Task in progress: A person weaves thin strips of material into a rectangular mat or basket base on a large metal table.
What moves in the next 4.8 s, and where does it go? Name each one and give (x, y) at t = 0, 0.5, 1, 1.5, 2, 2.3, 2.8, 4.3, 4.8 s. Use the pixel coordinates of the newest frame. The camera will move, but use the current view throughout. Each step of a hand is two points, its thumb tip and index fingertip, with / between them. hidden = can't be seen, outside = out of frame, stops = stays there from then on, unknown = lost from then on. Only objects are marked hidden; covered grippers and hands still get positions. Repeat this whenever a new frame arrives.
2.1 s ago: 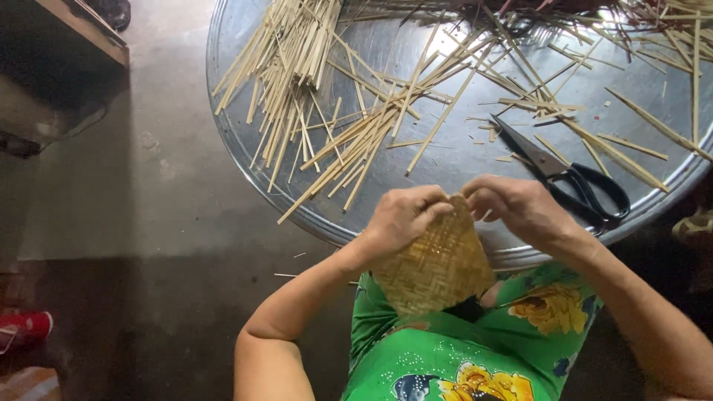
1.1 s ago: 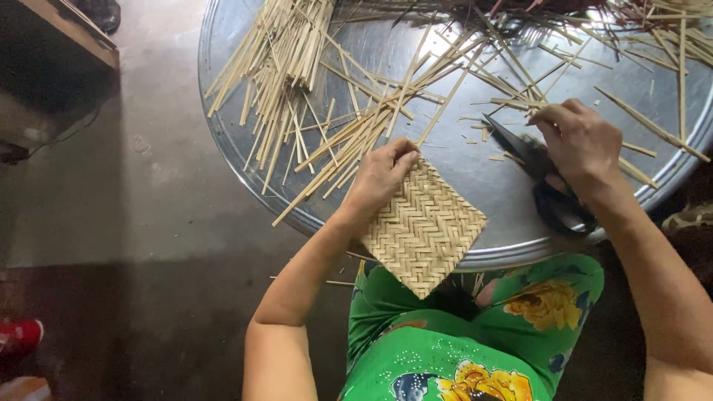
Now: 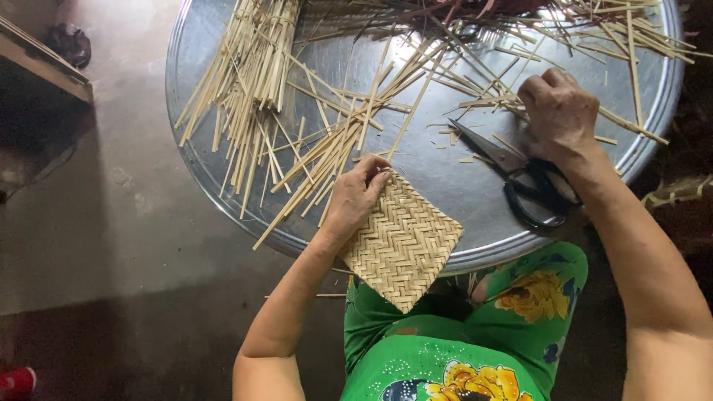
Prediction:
square woven straw mat: (400, 242) (399, 244) (399, 244) (399, 244) (399, 246) (403, 248) (399, 254) (400, 270) (401, 270)
short thin straw strip: hidden hidden hidden hidden (500, 113) (469, 131) (406, 169) (419, 187) (418, 186)
left hand: (391, 173)/(389, 171) (389, 175)/(388, 171) (392, 178)/(392, 173) (392, 179)/(393, 172) (391, 180)/(392, 171) (397, 185)/(393, 182) (397, 187)/(398, 184) (407, 205)/(409, 204) (406, 204)/(407, 203)
right hand: (524, 90)/(528, 91) (505, 88)/(511, 88) (518, 84)/(522, 78) (503, 93)/(510, 94) (508, 115)/(517, 113) (521, 110)/(532, 111) (404, 160)/(402, 161) (415, 183)/(416, 186) (417, 188)/(419, 188)

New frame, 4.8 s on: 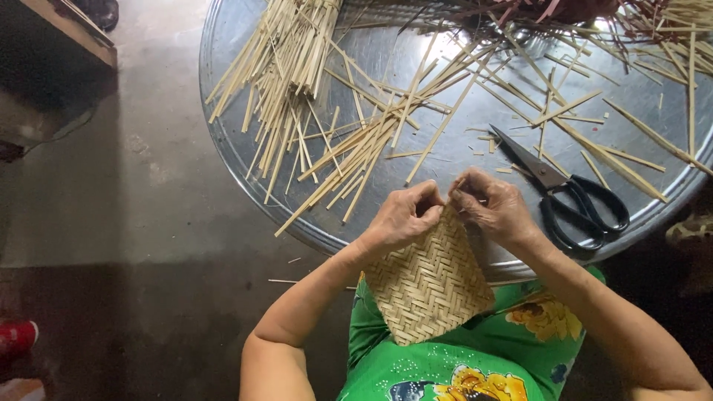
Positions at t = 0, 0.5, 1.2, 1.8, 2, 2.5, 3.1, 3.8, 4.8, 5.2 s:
short thin straw strip: (453, 193) (453, 195) hidden hidden hidden hidden (449, 191) hidden (449, 206) (438, 208)
right hand: (452, 194)/(454, 195) (456, 191)/(456, 195) (453, 187)/(453, 192) (451, 197)/(450, 201) (453, 193)/(452, 202) (451, 200)/(451, 202) (454, 191)/(453, 188) (453, 201)/(454, 198) (463, 207)/(453, 202) (452, 213)/(448, 208)

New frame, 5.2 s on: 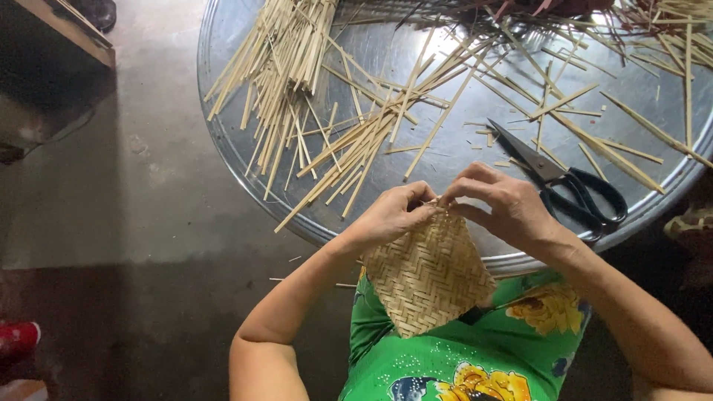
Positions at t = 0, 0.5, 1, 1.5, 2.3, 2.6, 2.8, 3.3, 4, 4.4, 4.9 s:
left hand: (435, 207)/(438, 208) (437, 210)/(437, 204) (438, 209)/(439, 204) (433, 215)/(436, 211) (434, 227)/(435, 220) (437, 222)/(436, 213) (437, 219)/(438, 211) (438, 220)/(438, 217) (439, 218)/(438, 215) (440, 221)/(440, 218) (436, 226)/(434, 217)
right hand: (451, 206)/(447, 201) (449, 208)/(452, 203) (450, 203)/(453, 201) (459, 205)/(450, 206) (451, 216)/(455, 221) (457, 207)/(458, 208) (458, 207)/(452, 203) (462, 207)/(449, 211) (459, 212)/(444, 199) (463, 211)/(453, 213) (454, 206)/(443, 195)

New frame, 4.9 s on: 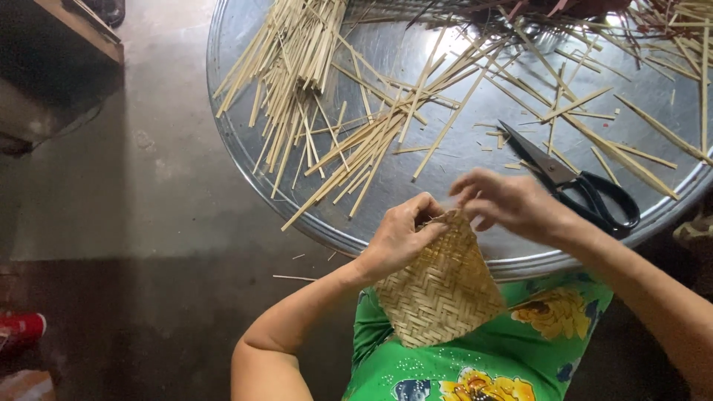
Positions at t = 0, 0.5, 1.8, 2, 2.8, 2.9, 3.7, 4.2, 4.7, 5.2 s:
square woven straw mat: (439, 283) (439, 286) (441, 290) (440, 290) (449, 257) (440, 237) (449, 164) (455, 125) (459, 119) (490, 79)
left hand: (444, 227)/(443, 219) (449, 231)/(447, 224) (457, 232)/(452, 232) (455, 230)/(449, 230) (446, 199)/(443, 197) (432, 182)/(430, 180) (418, 79)/(419, 84) (386, 62)/(403, 78) (394, 67)/(406, 70) (439, 101)/(440, 95)
right hand: (463, 207)/(453, 196) (468, 219)/(457, 219) (472, 226)/(481, 224) (473, 227)/(477, 225) (475, 194)/(460, 177) (477, 220)/(469, 198) (479, 112)/(476, 125) (494, 102)/(483, 99) (507, 90)/(491, 94) (541, 85)/(531, 79)

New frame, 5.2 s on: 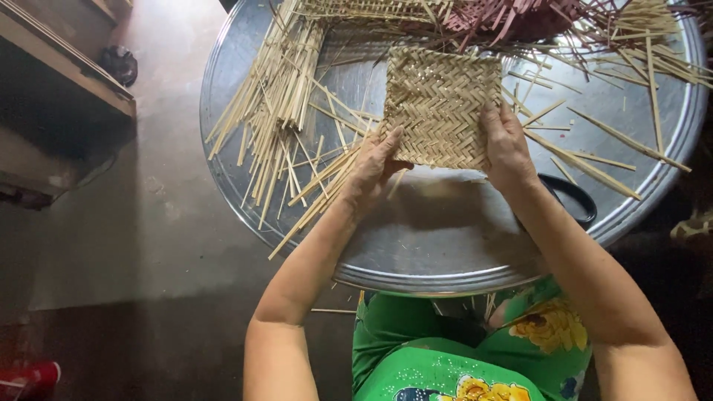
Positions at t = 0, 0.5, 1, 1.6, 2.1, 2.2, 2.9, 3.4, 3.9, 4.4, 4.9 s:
square woven straw mat: (442, 108) (448, 99) (422, 130) (406, 127) (419, 172) (422, 182) (425, 213) (423, 218) (417, 224) (417, 233) (425, 240)
black-handled scissors: (551, 187) (551, 187) (551, 187) (525, 187) (548, 184) (560, 187) (540, 208) (543, 214) (540, 225) (543, 240) (547, 253)
left hand: (399, 131)/(402, 126) (437, 161)/(435, 167) (402, 167)/(356, 102) (374, 131)/(362, 136) (389, 137)/(392, 123) (396, 144)/(401, 131) (412, 173)/(422, 167) (411, 177)/(427, 168) (415, 183)/(420, 184) (422, 191)/(403, 189) (429, 194)/(435, 193)
right hand: (487, 109)/(479, 104) (498, 107)/(488, 97) (465, 131)/(453, 133) (527, 224)/(542, 199) (570, 221)/(585, 207) (584, 227)/(585, 207) (560, 247)/(580, 193) (565, 252)/(582, 200) (563, 263)/(579, 210) (564, 278)/(587, 231) (563, 285)/(596, 262)

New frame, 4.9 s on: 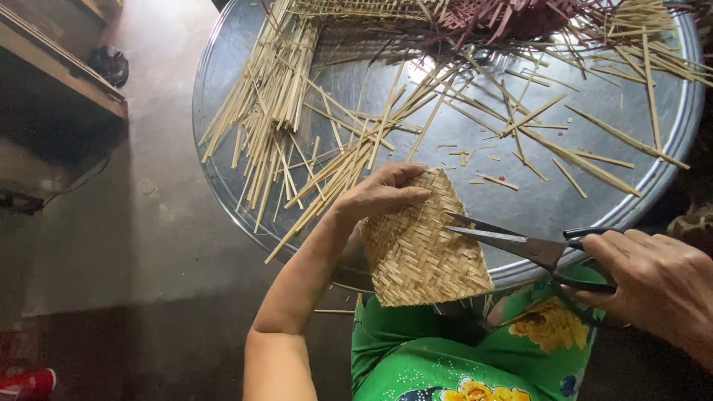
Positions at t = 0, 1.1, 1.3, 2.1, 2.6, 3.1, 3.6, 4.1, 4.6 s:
square woven straw mat: (424, 242) (422, 164) (423, 165) (394, 130) (393, 127) (400, 126) (407, 133) (412, 142) (411, 141)
black-handled scissors: (548, 253) (525, 168) (525, 168) (541, 170) (558, 177) (523, 171) (511, 165) (519, 172) (534, 173)
left hand: (427, 195)/(433, 193) (381, 132)/(386, 125) (381, 124)/(384, 128) (356, 121)/(350, 119) (351, 118)/(345, 109) (352, 122)/(346, 108) (362, 125)/(359, 113) stops
right hand: (565, 284)/(598, 260) (525, 169)/(526, 154) (443, 194)/(436, 170) (568, 199)/(580, 162) (583, 220)/(606, 181) (540, 223)/(586, 170) (528, 209)/(576, 163) (535, 211)/(569, 170) (547, 208)/(571, 180)

